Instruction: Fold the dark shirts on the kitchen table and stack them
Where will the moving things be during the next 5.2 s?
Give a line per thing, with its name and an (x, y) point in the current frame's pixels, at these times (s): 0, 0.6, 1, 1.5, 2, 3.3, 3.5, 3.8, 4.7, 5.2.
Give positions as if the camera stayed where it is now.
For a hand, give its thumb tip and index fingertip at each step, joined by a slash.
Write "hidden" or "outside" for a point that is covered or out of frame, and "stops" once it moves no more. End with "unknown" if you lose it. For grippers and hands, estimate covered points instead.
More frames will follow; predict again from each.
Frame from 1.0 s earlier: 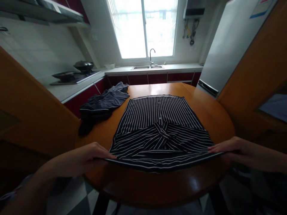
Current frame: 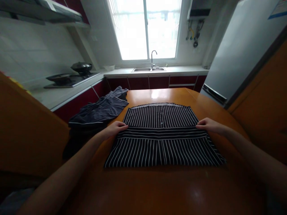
black shirt with white stripes: (161, 134) (161, 131) (161, 130) (161, 130) (161, 130) (163, 132) (164, 132) (161, 132) (159, 143) (159, 143)
right hand: (195, 127)/(198, 130) (190, 122)/(193, 124) (173, 125)/(170, 117) (169, 132)/(170, 124) (189, 125)/(191, 119) (222, 150)/(220, 146) (220, 151)/(220, 151) (219, 151)/(219, 154) (162, 157)/(160, 141) (198, 143)/(198, 133)

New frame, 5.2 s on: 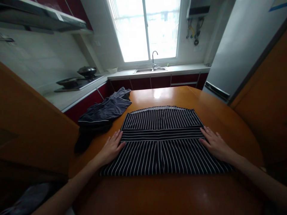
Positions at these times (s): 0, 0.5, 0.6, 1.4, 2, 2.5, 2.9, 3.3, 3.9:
left hand: (124, 141)/(123, 132) (134, 116)/(131, 111) (135, 116)/(130, 111) (134, 121)/(130, 122) (128, 128)/(126, 130) (131, 124)/(128, 123) (166, 152)/(170, 139) (156, 158)/(155, 140) (128, 132)/(128, 124)
right hand: (200, 138)/(200, 129) (189, 113)/(191, 109) (188, 113)/(191, 108) (191, 117)/(193, 118) (198, 125)/(202, 127) (196, 120)/(197, 121) (168, 150)/(162, 135) (181, 151)/(181, 136) (202, 121)/(202, 115)

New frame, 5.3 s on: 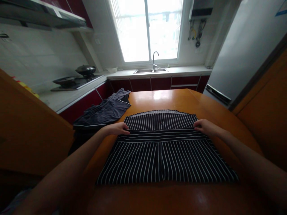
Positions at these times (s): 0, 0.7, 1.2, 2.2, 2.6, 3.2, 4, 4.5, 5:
black shirt with white stripes: (163, 145) (163, 147) (163, 146) (162, 144) (162, 144) (162, 147) (163, 149) (163, 156) (163, 155)
left hand: (131, 134)/(125, 136) (160, 137)/(157, 141) (132, 136)/(125, 137) (127, 173)/(127, 155) (126, 129)/(124, 121) (134, 119)/(131, 116) (114, 134)/(114, 133) (107, 161)/(113, 160) (112, 166)/(115, 167)
right hand: (193, 129)/(196, 130) (167, 137)/(169, 140) (194, 130)/(196, 133) (210, 169)/(211, 152) (202, 123)/(204, 116) (186, 117)/(189, 114) (214, 133)/(212, 133) (218, 155)/(213, 155) (217, 158)/(212, 158)

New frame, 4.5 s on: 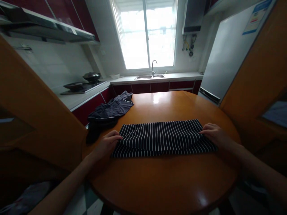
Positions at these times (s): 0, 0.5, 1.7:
left hand: (119, 140)/(123, 140) (122, 144)/(124, 147) (164, 133)/(163, 125)
right hand: (203, 134)/(200, 136) (203, 137)/(200, 139) (190, 124)/(196, 121)

